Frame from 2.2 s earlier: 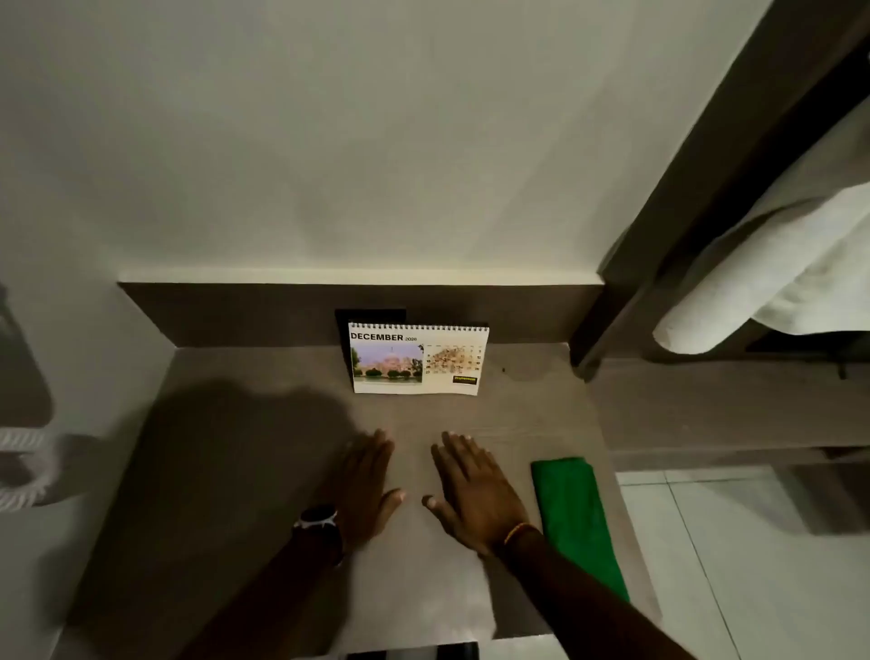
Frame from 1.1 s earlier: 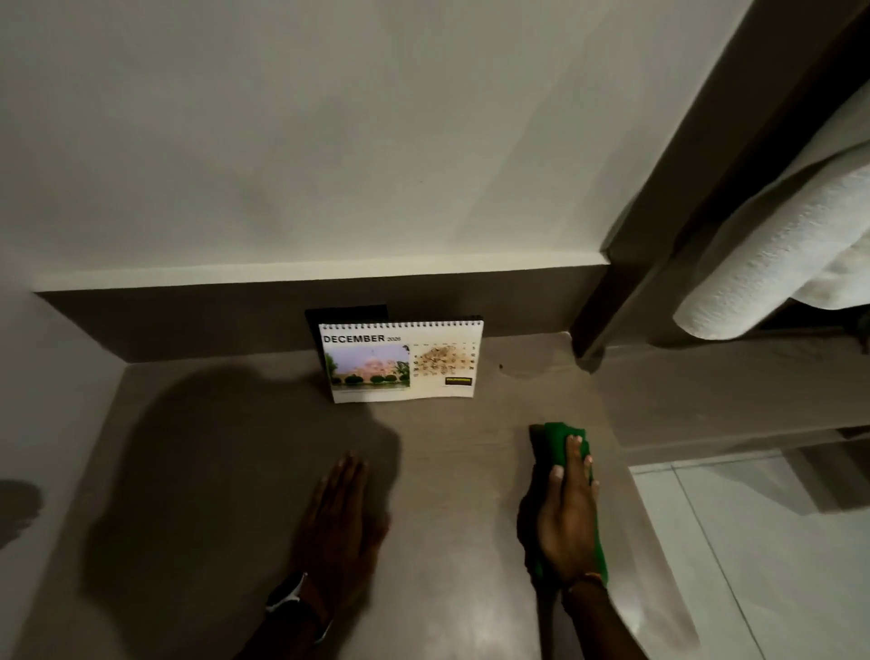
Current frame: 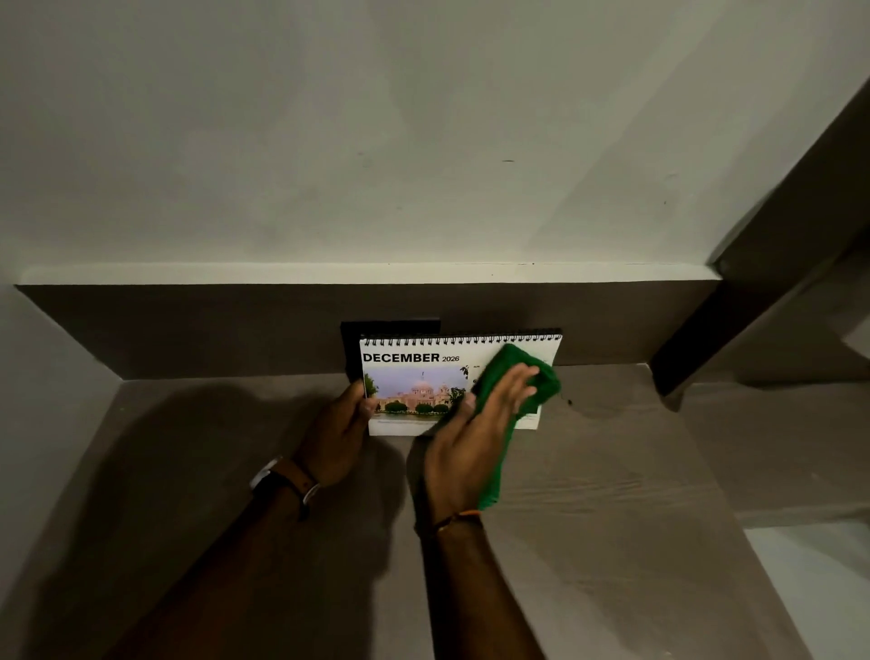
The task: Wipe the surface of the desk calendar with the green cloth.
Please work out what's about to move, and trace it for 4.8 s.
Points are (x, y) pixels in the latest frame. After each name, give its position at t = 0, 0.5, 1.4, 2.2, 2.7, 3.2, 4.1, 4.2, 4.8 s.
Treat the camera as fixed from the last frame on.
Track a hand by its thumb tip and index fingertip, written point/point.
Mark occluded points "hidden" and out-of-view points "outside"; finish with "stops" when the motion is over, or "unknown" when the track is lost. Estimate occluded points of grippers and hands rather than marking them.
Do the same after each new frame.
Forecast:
spiral-bound desk calendar: (457, 384) (454, 376) (452, 365) (454, 363) (453, 365) (456, 368) (453, 363) (455, 364) (456, 369)
green cloth: (506, 408) (509, 409) (511, 396) (432, 386) (490, 378) (536, 401) (465, 412) (469, 434) (428, 399)
left hand: (372, 400)/(384, 385) (373, 395)/(386, 374) (372, 391)/(383, 372) (360, 401)/(364, 380) (374, 387)/(383, 368) (373, 384)/(381, 366) (372, 384)/(379, 366) (372, 385)/(375, 363) (365, 397)/(377, 383)
right hand: (474, 393)/(528, 366) (466, 427)/(523, 365) (472, 419)/(517, 346) (384, 408)/(371, 354) (453, 412)/(459, 321) (507, 425)/(521, 345) (437, 456)/(406, 381) (431, 474)/(383, 411) (383, 429)/(359, 387)

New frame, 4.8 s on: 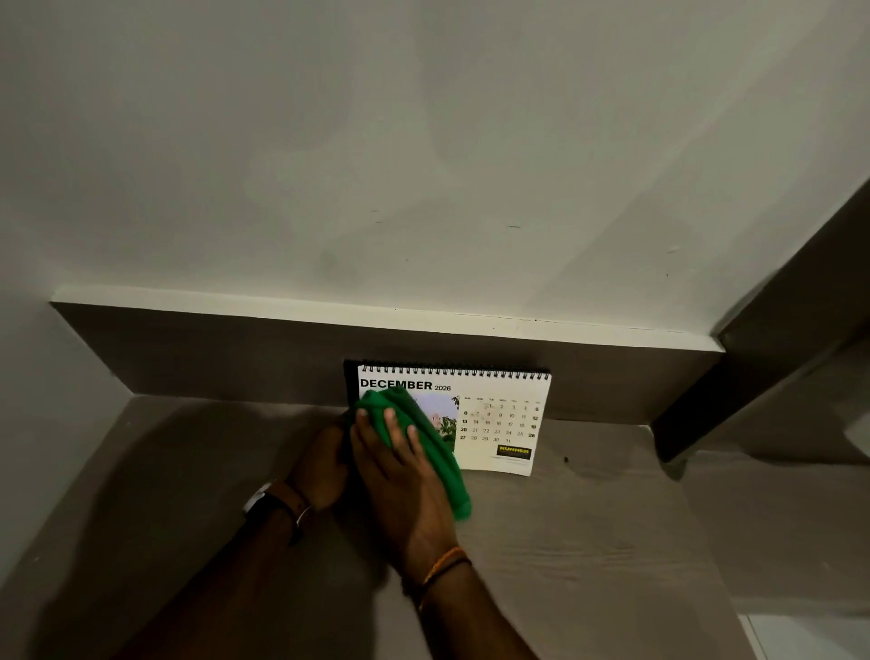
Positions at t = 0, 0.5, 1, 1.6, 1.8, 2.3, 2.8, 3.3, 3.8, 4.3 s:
green cloth: (420, 446) (483, 425) (486, 476) (422, 448) (480, 475) (420, 442) (475, 471) (485, 424) (494, 438) (480, 440)
left hand: (360, 436)/(374, 422) (366, 425)/(374, 404) (368, 424)/(373, 407) (352, 440)/(362, 419) (368, 425)/(377, 404) (349, 433)/(367, 414) (363, 429)/(374, 407) stops
right hand: (374, 471)/(355, 426) (450, 448)/(463, 375) (461, 512)/(431, 448) (379, 470)/(356, 434) (462, 508)/(434, 445) (375, 453)/(356, 416) (452, 502)/(420, 441) (446, 435)/(458, 382) (482, 464)/(513, 392) (465, 465)/(487, 393)

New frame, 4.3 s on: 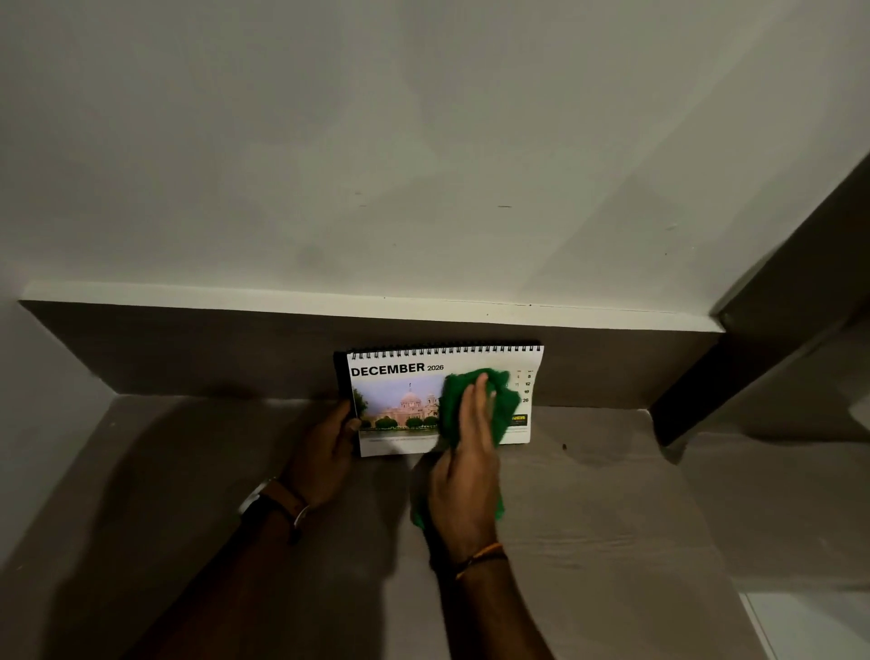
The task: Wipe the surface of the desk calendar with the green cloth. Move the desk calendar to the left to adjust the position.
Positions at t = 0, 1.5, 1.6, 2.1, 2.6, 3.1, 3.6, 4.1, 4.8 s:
spiral-bound desk calendar: (444, 399) (445, 399) (445, 399) (445, 404) (446, 408) (446, 425) (442, 423) (436, 421) (275, 427)
green cloth: (476, 430) (485, 419) (430, 422) (637, 540) (628, 540) stops
left hand: (355, 419)/(367, 398) (355, 419)/(367, 397) (355, 426)/(359, 394) (356, 418)/(368, 396) (357, 424)/(359, 395) (364, 435)/(362, 446) (377, 452)/(367, 408) (368, 448)/(371, 420) (186, 455)/(183, 422)
right hand: (461, 455)/(482, 382) (458, 438)/(472, 371) (398, 437)/(392, 386) (581, 518)/(583, 454) (509, 443)/(517, 420) (503, 462)/(498, 436) (488, 462)/(500, 433) (491, 462)/(489, 428) (352, 451)/(351, 430)

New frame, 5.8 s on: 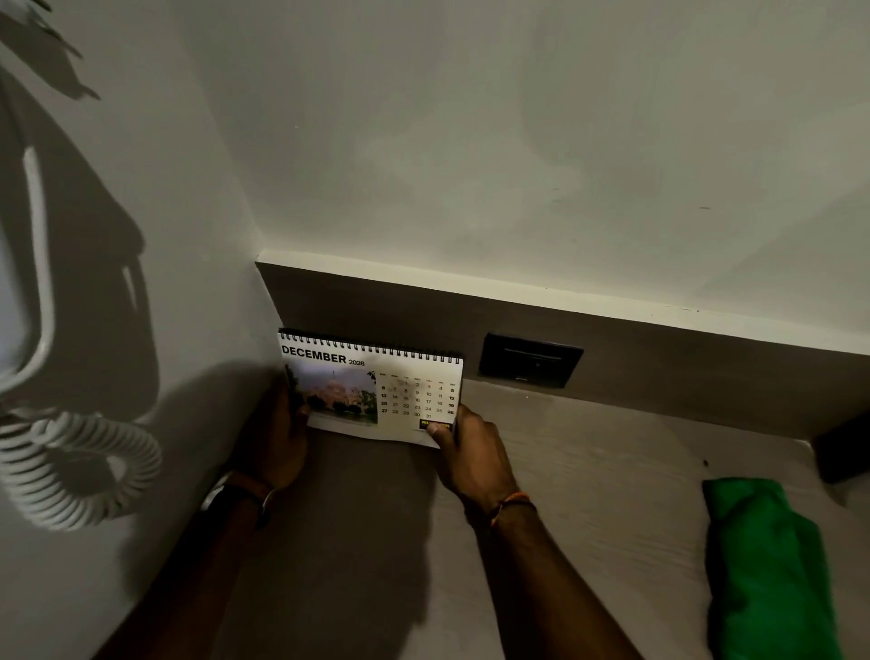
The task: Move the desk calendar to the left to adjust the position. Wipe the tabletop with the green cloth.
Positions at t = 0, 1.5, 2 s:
spiral-bound desk calendar: (372, 389) (391, 396) (391, 396)
green cloth: (769, 574) outside outside
left hand: (302, 407)/(289, 370) (641, 575)/(618, 495) (640, 574)/(618, 493)
right hand: (430, 428)/(433, 412) outside outside

